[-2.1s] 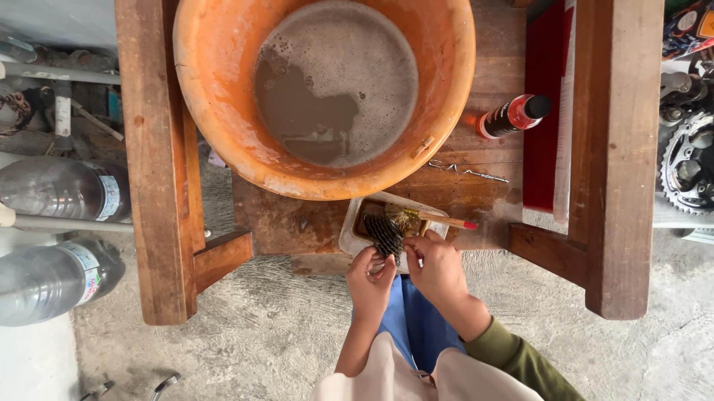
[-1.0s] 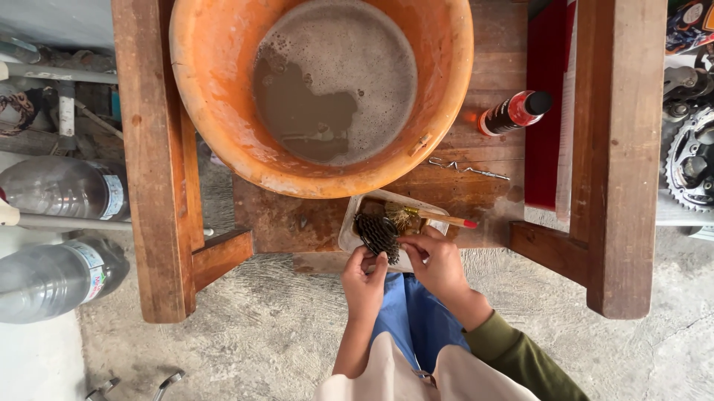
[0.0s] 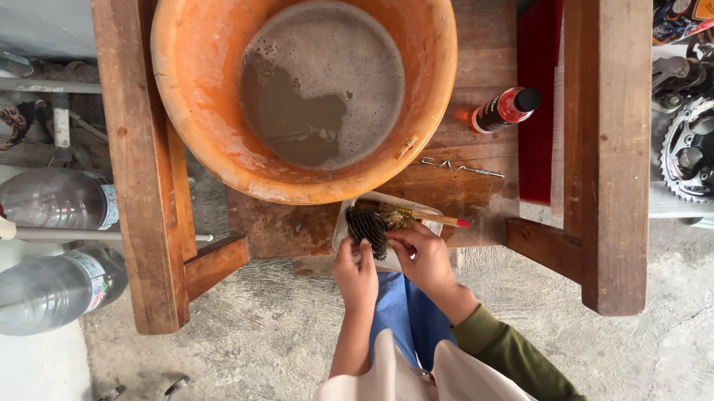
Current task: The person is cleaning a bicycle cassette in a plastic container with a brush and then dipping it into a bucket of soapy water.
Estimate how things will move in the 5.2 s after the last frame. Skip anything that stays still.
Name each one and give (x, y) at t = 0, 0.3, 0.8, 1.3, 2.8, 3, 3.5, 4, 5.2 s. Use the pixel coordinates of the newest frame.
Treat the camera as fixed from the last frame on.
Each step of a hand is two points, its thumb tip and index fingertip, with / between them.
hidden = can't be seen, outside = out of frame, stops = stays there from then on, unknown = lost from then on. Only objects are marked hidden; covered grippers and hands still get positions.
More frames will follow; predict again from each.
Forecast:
dark bicycle cassette: (367, 231) (368, 226) (370, 221) (370, 222) (381, 220) (382, 221) (378, 225) (375, 228) (365, 230)
thin wooden pick: (386, 236) (387, 235) (386, 227) (386, 233) (399, 227) (400, 229) (395, 226) (393, 230) (387, 244)
left hand: (368, 241)/(365, 239) (366, 230)/(359, 227) (373, 230)/(363, 225) (373, 230)/(362, 224) (391, 229)/(382, 231) (394, 232)/(384, 232) (391, 238)/(383, 236) (386, 243)/(377, 239) (369, 240)/(361, 236)
right hand: (392, 243)/(387, 233) (393, 241)/(389, 232) (392, 235)/(387, 225) (392, 243)/(389, 232) (400, 230)/(403, 224) (402, 230)/(405, 225) (398, 229)/(400, 224) (395, 236)/(399, 231) (394, 248)/(394, 241)

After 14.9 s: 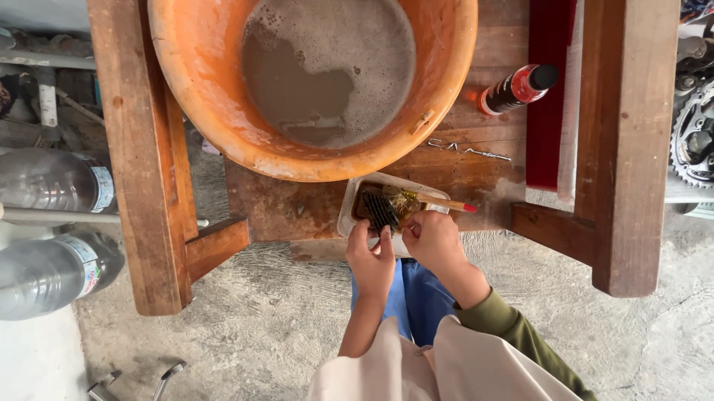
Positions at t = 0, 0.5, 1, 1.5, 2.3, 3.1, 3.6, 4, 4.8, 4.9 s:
dark bicycle cassette: (379, 213) (379, 213) (378, 213) (377, 211) (377, 210) (383, 214) (384, 215) (383, 217) (398, 218) (398, 219)
thin wooden pick: (400, 226) (403, 232) (403, 232) (401, 232) (401, 225) (402, 215) (410, 227) (406, 228) (411, 215) (412, 214)
left hand: (387, 229)/(376, 221) (389, 229)/(376, 221) (388, 228)/(375, 220) (386, 228)/(375, 220) (385, 224)/(373, 218) (390, 212)/(381, 218) (384, 210)/(377, 218) (390, 226)/(380, 224) (388, 200)/(384, 213) (389, 201)/(382, 213)
right hand: (407, 230)/(408, 228) (409, 237)/(412, 233) (408, 239)/(411, 236) (407, 239)/(409, 234) (405, 228)/(408, 225) (405, 218)/(406, 212) (414, 232)/(417, 228) (413, 233)/(413, 225) (414, 219)/(414, 212) (414, 220)/(415, 214)

